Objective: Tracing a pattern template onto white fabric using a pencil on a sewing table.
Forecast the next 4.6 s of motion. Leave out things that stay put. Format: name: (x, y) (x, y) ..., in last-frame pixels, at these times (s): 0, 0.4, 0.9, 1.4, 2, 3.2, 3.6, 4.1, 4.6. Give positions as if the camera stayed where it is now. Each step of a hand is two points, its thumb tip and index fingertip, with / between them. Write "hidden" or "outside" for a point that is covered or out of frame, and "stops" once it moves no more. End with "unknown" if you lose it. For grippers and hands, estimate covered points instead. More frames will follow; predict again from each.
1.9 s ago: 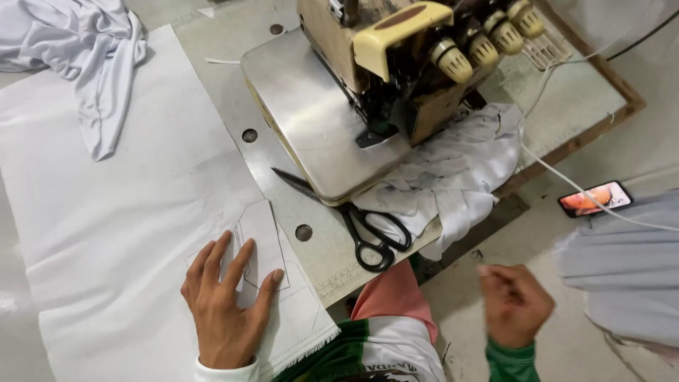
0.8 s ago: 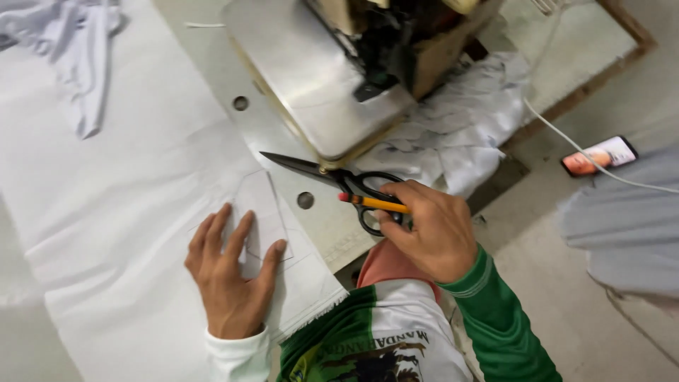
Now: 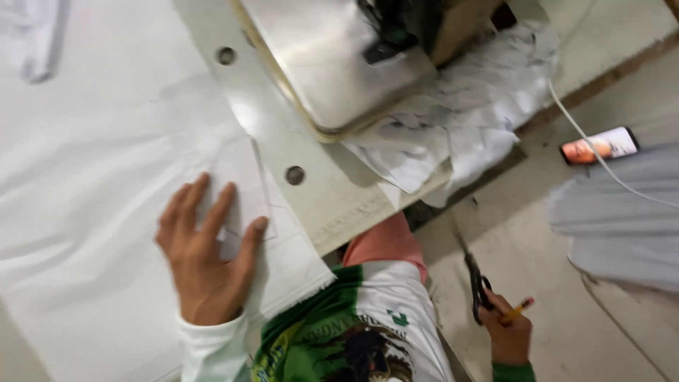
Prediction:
black scissors: (473, 272) (480, 264) (471, 257) (458, 233) stops
yellow pencil: (513, 312) (492, 283) (474, 263) (480, 266) hidden (279, 220) (281, 216) (278, 216) (274, 221)
white paper pattern template: (240, 186) (240, 193) (216, 193) (180, 147) (201, 161) (221, 182) (217, 182) (219, 187) (221, 186)
left hand: (263, 219)/(230, 186) (256, 219)/(229, 185) (194, 219)/(208, 199) (173, 171)/(177, 148) (191, 184)/(194, 162) (212, 202)/(201, 182) (180, 205)/(171, 195) (183, 209)/(176, 196) (189, 210)/(176, 196)
right hand: (478, 306)/(487, 285) (467, 261)/(474, 266) (459, 264)/(464, 265) (477, 272)/(477, 272) (457, 233)/(451, 221) (276, 213)/(266, 182) (292, 208)/(270, 182) (291, 205)/(268, 184) (283, 211)/(263, 187)

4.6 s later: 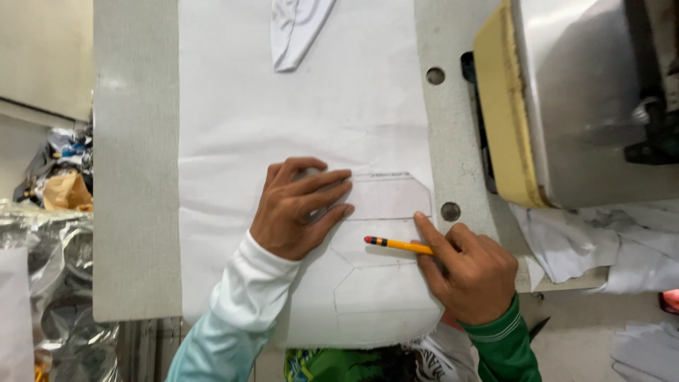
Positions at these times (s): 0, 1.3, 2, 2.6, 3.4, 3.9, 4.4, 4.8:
left hand: (352, 206)/(349, 189) (353, 206)/(351, 193) (343, 204)/(348, 192) (344, 196)/(351, 192) (349, 202)/(386, 201) stops

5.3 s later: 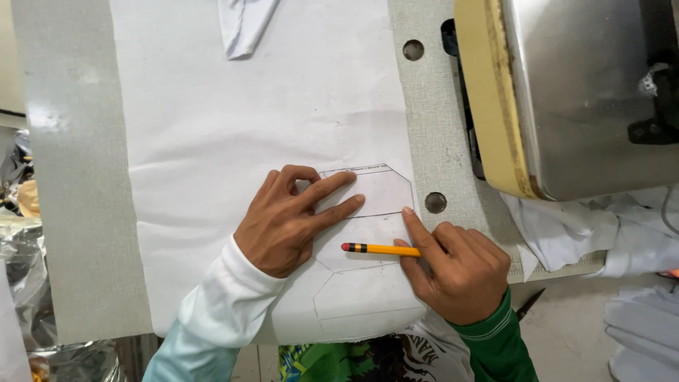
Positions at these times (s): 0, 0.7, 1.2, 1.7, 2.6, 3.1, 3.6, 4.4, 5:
yellow pencil: (395, 250) (393, 246) (395, 246) (394, 246) (391, 243) (573, 298) (465, 270) (467, 300) (474, 259)
left hand: (298, 211)/(359, 197) (295, 206)/(337, 190) (290, 204)/(330, 198) (297, 207)/(331, 203) (348, 206)/(380, 198) (345, 207)/(382, 197) (343, 217)/(381, 199) (376, 247)/(381, 200) (378, 249)/(382, 198)
right hand: (402, 237)/(406, 209) (399, 231)/(402, 210) (399, 231)/(403, 210) (400, 230)/(402, 211) (403, 234)/(401, 208) (512, 282)/(513, 244) (437, 235)/(440, 218) (434, 256)/(430, 242) (441, 221)/(445, 208)

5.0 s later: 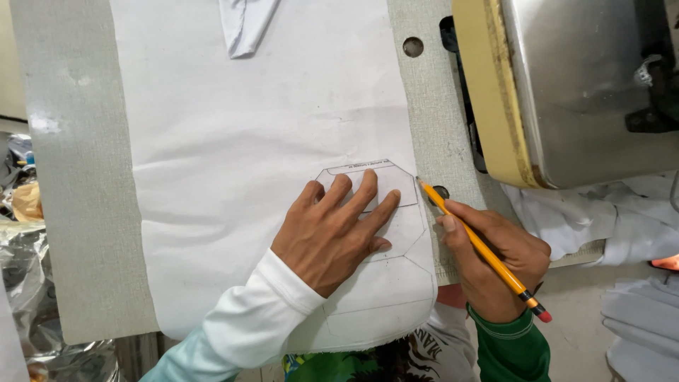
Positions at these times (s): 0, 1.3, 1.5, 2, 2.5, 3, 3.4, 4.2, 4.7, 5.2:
yellow pencil: (483, 249) (471, 258) (475, 273) (493, 244) (473, 206) (467, 205) (495, 224) (434, 215) (407, 210) (346, 213)
left hand: (387, 242)/(391, 192) (390, 241)/(393, 192) (387, 242)/(393, 192) (390, 243)/(391, 192) (387, 244)/(390, 192) (389, 244)/(389, 191) (389, 242)/(390, 191) (388, 244)/(391, 195) (341, 199)/(359, 185) (336, 191)/(364, 186)
right hand: (450, 213)/(453, 200) (438, 222)/(443, 207) (439, 237)/(443, 222) (453, 211)/(464, 198) (435, 183)/(433, 170) (433, 181)/(429, 169) (455, 195)/(453, 185) (409, 196)/(398, 190) (383, 193)/(382, 184) (379, 198)/(368, 197)

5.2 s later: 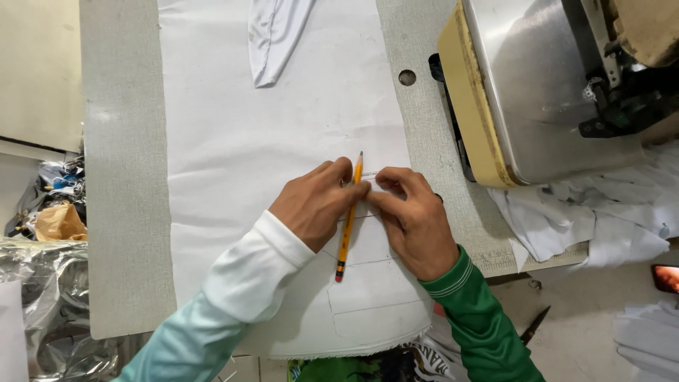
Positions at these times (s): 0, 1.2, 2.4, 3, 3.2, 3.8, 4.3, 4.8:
yellow pencil: (350, 216) (290, 187) (327, 176) (331, 176) (323, 179) (288, 189) (276, 193) (262, 188)
left hand: (342, 197)/(365, 193) (288, 167)/(287, 159) (363, 174)/(370, 172) (364, 174)/(373, 175) (353, 176)/(365, 176) (321, 183)/(332, 181) (311, 189)/(320, 183) (301, 186)/(310, 182)
right hand: (378, 202)/(369, 201) (335, 215)/(359, 204) (337, 208)/(356, 200) (337, 209)/(354, 200) (334, 210)/(352, 198) (331, 211)/(351, 196) (332, 210)/(350, 196) (328, 212)/(343, 197)

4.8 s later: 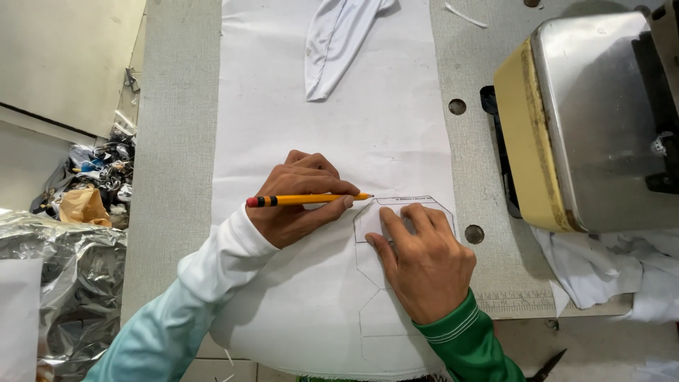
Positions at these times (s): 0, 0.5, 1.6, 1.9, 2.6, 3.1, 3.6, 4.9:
yellow pencil: (310, 198) (313, 223) (321, 264) (317, 238) (321, 244) (314, 257) (315, 263) (339, 305)
left hand: (349, 201)/(357, 198) (349, 217)/(357, 208) (351, 235)/(354, 234) (350, 216)/(355, 213) (351, 217)/(352, 223) (343, 223)/(343, 233) (339, 223)/(341, 233) (349, 255)/(345, 273)

